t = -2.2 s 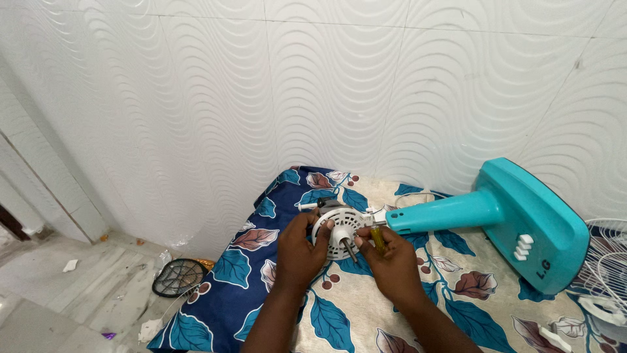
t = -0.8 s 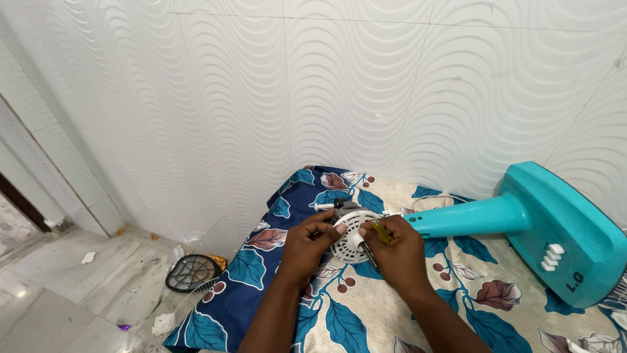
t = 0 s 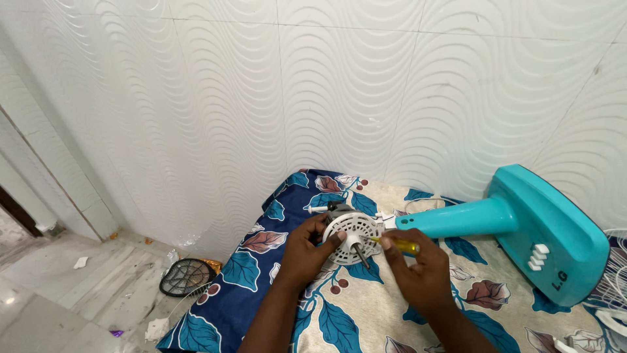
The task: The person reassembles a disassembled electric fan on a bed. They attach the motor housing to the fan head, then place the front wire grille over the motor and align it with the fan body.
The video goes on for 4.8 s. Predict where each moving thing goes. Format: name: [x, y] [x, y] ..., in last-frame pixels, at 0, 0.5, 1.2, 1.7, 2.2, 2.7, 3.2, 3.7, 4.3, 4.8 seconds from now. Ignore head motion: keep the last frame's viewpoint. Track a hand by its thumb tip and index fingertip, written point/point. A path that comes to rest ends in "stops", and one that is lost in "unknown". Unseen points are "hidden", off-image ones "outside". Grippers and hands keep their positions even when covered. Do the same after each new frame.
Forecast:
yellow-handled screwdriver: [397, 244] [383, 253] [377, 250] stops
right hand: [386, 244]/[387, 237] [376, 259]/[381, 243] [365, 258]/[382, 239] [373, 255]/[394, 265] [370, 260]/[380, 248] [368, 268]/[374, 251] [371, 259]/[377, 245] [370, 259]/[389, 264] [370, 260]/[385, 253] [373, 266]/[381, 251]

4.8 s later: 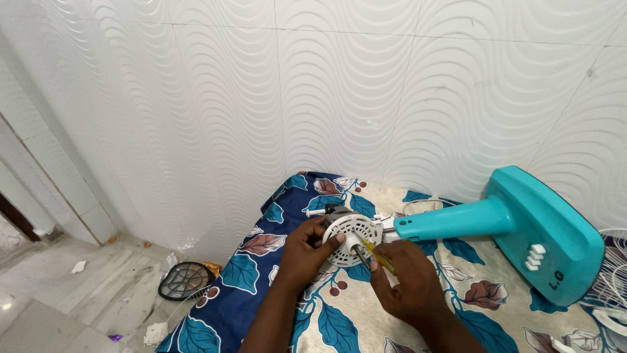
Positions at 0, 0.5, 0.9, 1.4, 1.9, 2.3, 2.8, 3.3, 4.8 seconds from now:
left hand: [339, 238]/[333, 241] [340, 238]/[334, 242] [341, 239]/[334, 240] [340, 238]/[334, 241] [341, 238]/[336, 227] [341, 240]/[334, 229] [340, 239]/[333, 240] stops
right hand: [371, 266]/[378, 252] [363, 270]/[374, 255] [371, 262]/[389, 268] [375, 263]/[378, 247] [363, 265]/[372, 254] [367, 258]/[390, 273] [370, 261]/[375, 247] [367, 261]/[373, 253] [370, 269]/[378, 248]

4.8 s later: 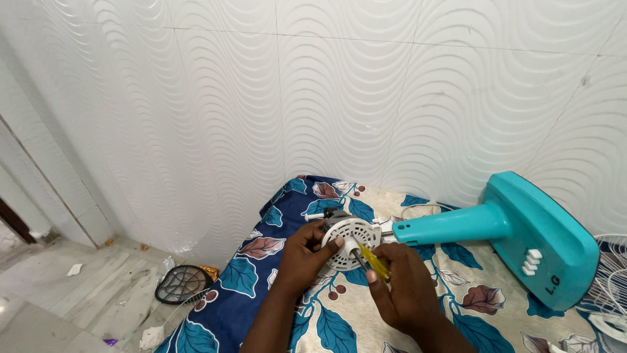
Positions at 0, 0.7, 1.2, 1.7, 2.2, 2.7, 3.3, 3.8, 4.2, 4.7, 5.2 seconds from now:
right hand: [370, 272]/[378, 252] [361, 273]/[372, 258] [374, 260]/[391, 270] [368, 268]/[380, 257] [365, 268]/[370, 258] [376, 261]/[390, 250] [370, 263]/[392, 277] [368, 268]/[376, 253] [368, 263]/[375, 256] [372, 261]/[393, 269] [366, 271]/[373, 262]

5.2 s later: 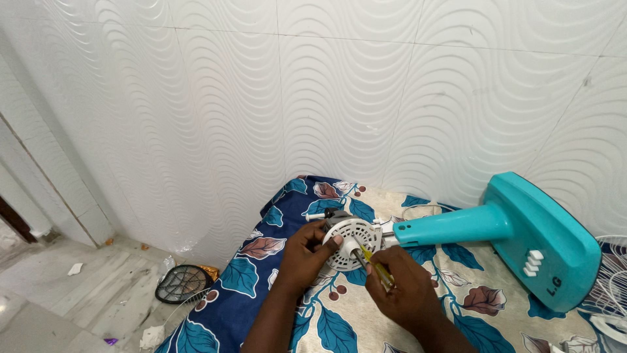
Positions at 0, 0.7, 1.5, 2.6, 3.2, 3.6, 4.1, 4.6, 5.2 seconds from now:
yellow-handled screwdriver: [374, 263] [377, 251] [378, 250] [379, 251] [376, 252] [378, 256] [378, 253] [372, 263] [371, 266]
left hand: [339, 240]/[331, 246] [338, 237]/[333, 228] [335, 234]/[327, 237] [336, 237]/[326, 245] [339, 240]/[328, 237] [340, 244]/[332, 238] [339, 242]/[333, 231] [334, 244]/[328, 226] [316, 239]/[313, 228]
right hand: [366, 271]/[373, 262] [371, 261]/[384, 251] [373, 255]/[388, 254] [372, 257]/[390, 246] [372, 262]/[383, 244] [371, 257]/[387, 262] [375, 253]/[394, 265] [365, 269]/[373, 255] [362, 272]/[370, 261]

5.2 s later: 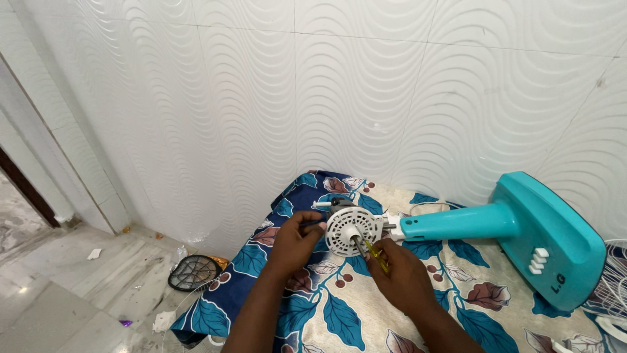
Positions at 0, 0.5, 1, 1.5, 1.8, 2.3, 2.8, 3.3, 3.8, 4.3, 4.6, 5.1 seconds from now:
yellow-handled screwdriver: [375, 253] [377, 254] [390, 253] [393, 261] [428, 271] stops
left hand: [324, 227]/[322, 216] [297, 254]/[296, 251] [306, 255]/[311, 255] [357, 266]/[354, 255] [361, 268]/[354, 257] [357, 262]/[350, 255] [337, 231]/[323, 241] [342, 218]/[329, 216] [333, 209]/[325, 229] [332, 219]/[336, 212] [366, 268]/[342, 206] [370, 245]/[351, 205]
right hand: [367, 259]/[375, 250] [370, 260]/[378, 253] [385, 258]/[394, 251] [384, 262]/[391, 249] [361, 268]/[366, 257] [359, 270]/[362, 264] [358, 267]/[364, 263] [371, 253]/[366, 242] [371, 244]/[371, 236] [386, 232]/[388, 223] [387, 233]/[389, 225] [379, 244]/[383, 237]

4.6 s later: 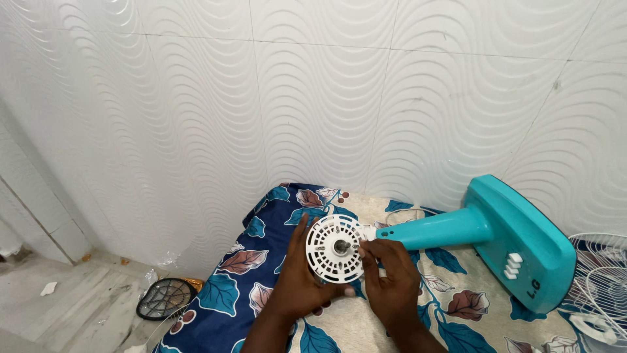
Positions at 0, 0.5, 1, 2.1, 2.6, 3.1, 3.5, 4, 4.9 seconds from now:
fan motor with white perforated housing: [336, 248] [336, 247] [333, 246] [334, 246] [332, 246] [325, 240] stops
yellow-handled screwdriver: [410, 290] [410, 290] [410, 290] [410, 290] [410, 290] [379, 282] [374, 277] [367, 270] [370, 262]
left hand: [344, 293]/[314, 225] [346, 268]/[322, 227] [341, 266]/[316, 227] [341, 267]/[315, 223] [339, 267]/[315, 224] [335, 257]/[310, 223] [331, 257]/[302, 223] stops
right hand: [363, 253]/[365, 244] [355, 267]/[359, 259] [345, 271]/[347, 262] [345, 272]/[348, 262] [342, 274]/[343, 262] [368, 286]/[369, 268] [370, 276]/[366, 269] [360, 276]/[356, 258] [361, 270]/[364, 256]

